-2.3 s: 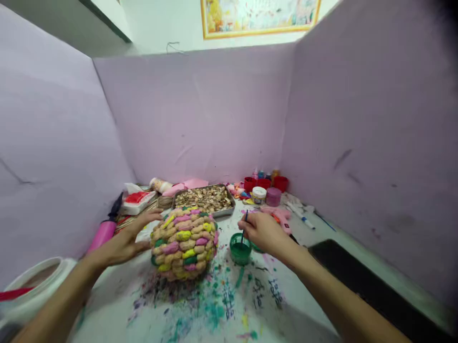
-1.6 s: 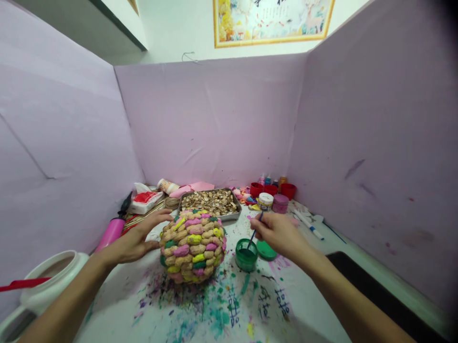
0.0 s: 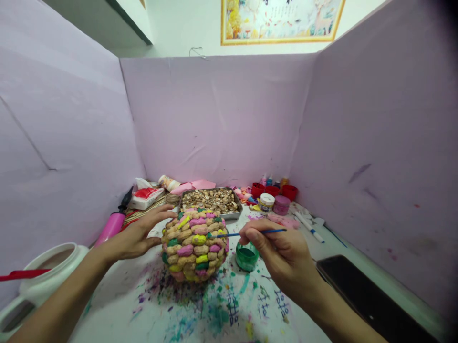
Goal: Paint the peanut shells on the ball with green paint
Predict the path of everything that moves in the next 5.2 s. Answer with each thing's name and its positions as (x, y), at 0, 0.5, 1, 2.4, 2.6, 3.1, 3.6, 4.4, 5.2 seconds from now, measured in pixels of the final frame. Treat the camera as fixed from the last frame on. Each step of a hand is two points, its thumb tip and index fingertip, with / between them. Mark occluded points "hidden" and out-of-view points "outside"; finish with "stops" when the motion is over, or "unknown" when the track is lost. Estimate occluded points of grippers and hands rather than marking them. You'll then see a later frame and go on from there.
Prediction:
blue paintbrush: (249, 233) (253, 225) (252, 223) (253, 223) (257, 222) (255, 226) (254, 224) (251, 230) (260, 224)
right hand: (249, 229)/(242, 243) (254, 220)/(249, 235) (256, 210)/(248, 222) (256, 211)/(250, 223) (259, 211)/(252, 221) (256, 216)/(250, 227) (257, 215)/(251, 226) (251, 222)/(243, 233) (258, 217)/(251, 227)

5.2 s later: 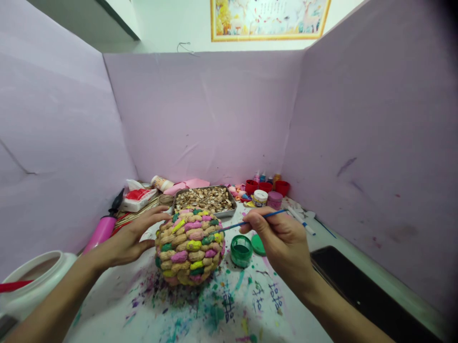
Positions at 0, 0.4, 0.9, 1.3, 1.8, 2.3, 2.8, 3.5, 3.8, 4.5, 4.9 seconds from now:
blue paintbrush: (250, 221) (249, 221) (246, 220) (246, 220) (246, 221) (246, 221) (246, 222) (250, 224) (259, 213) (246, 221) (248, 220)
right hand: (249, 214)/(242, 224) (246, 213)/(241, 223) (247, 209)/(242, 218) (246, 210)/(240, 217) (246, 210)/(240, 218) (246, 211)/(240, 220) (246, 213)/(239, 222) (243, 218)/(252, 236) (261, 198)/(256, 215) (247, 213)/(241, 221) (247, 211)/(242, 219)

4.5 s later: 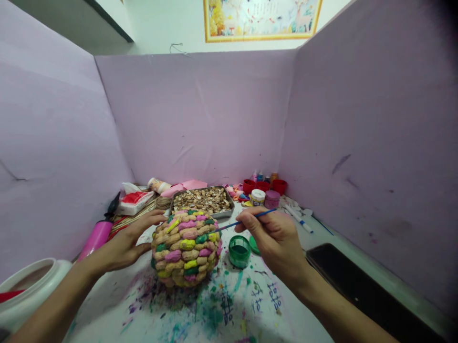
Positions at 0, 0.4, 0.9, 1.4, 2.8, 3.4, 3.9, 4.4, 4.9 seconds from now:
peanut shell ball: (186, 249) (187, 250) (188, 251) (188, 252) (187, 248) (186, 248) (183, 243) (179, 241) (176, 238)
blue paintbrush: (242, 222) (244, 221) (244, 220) (242, 222) (238, 248) (236, 241) (248, 204) (227, 226) (223, 222)
right hand: (242, 214)/(237, 222) (243, 212)/(238, 220) (241, 209)/(237, 219) (243, 210)/(239, 220) (232, 247)/(225, 253) (234, 239)/(229, 246) (235, 222)/(237, 205) (208, 269)/(222, 217) (197, 256)/(218, 213)

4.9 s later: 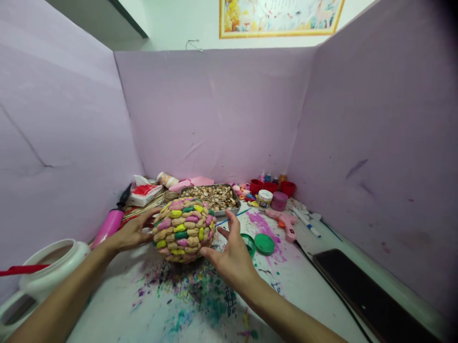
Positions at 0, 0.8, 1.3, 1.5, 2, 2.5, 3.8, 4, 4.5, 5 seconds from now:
peanut shell ball: (184, 231) (183, 231) (187, 232) (189, 232) (195, 234) stops
blue paintbrush: (230, 218) (229, 217) (230, 218) (231, 218) (266, 209) (251, 231) (264, 214) (252, 223) (243, 227) (242, 228)
left hand: (160, 231)/(167, 210) (157, 240)/(170, 205) (158, 239)/(172, 210) (159, 240)/(174, 213) (165, 241)/(175, 216) (171, 240)/(178, 217) stops
right hand: (204, 249)/(225, 210) (220, 239)/(227, 205) (222, 246)/(222, 213) (221, 245)/(221, 213) (264, 197)/(260, 209) (244, 226)/(254, 244) (269, 205)/(263, 214) (251, 220)/(243, 229) (245, 226)/(237, 231) (245, 225)/(237, 232)

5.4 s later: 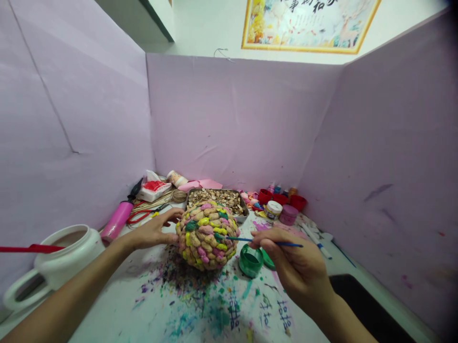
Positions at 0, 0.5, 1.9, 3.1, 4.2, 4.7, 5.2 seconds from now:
blue paintbrush: (260, 241) (261, 240) (263, 241) (264, 247) stops
right hand: (263, 241)/(253, 247) (264, 239)/(254, 246) (265, 241)/(255, 246) (267, 251)/(256, 252) stops

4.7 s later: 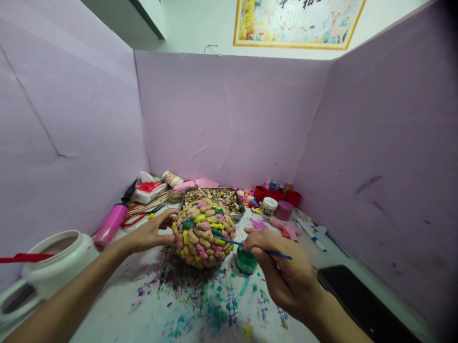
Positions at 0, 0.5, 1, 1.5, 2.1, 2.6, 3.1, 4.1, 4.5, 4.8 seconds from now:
blue paintbrush: (253, 248) (256, 246) (261, 241) (258, 244) (270, 242) (261, 243) (258, 246) (240, 226) (240, 232) (244, 231)
right hand: (257, 250)/(246, 254) (258, 247)/(246, 250) (265, 241)/(254, 246) (260, 246)/(249, 250) (273, 242)/(261, 247) (265, 245)/(254, 250) (260, 249)/(251, 257) (229, 255)/(232, 219) (231, 256)/(231, 222) (235, 255)/(235, 219)

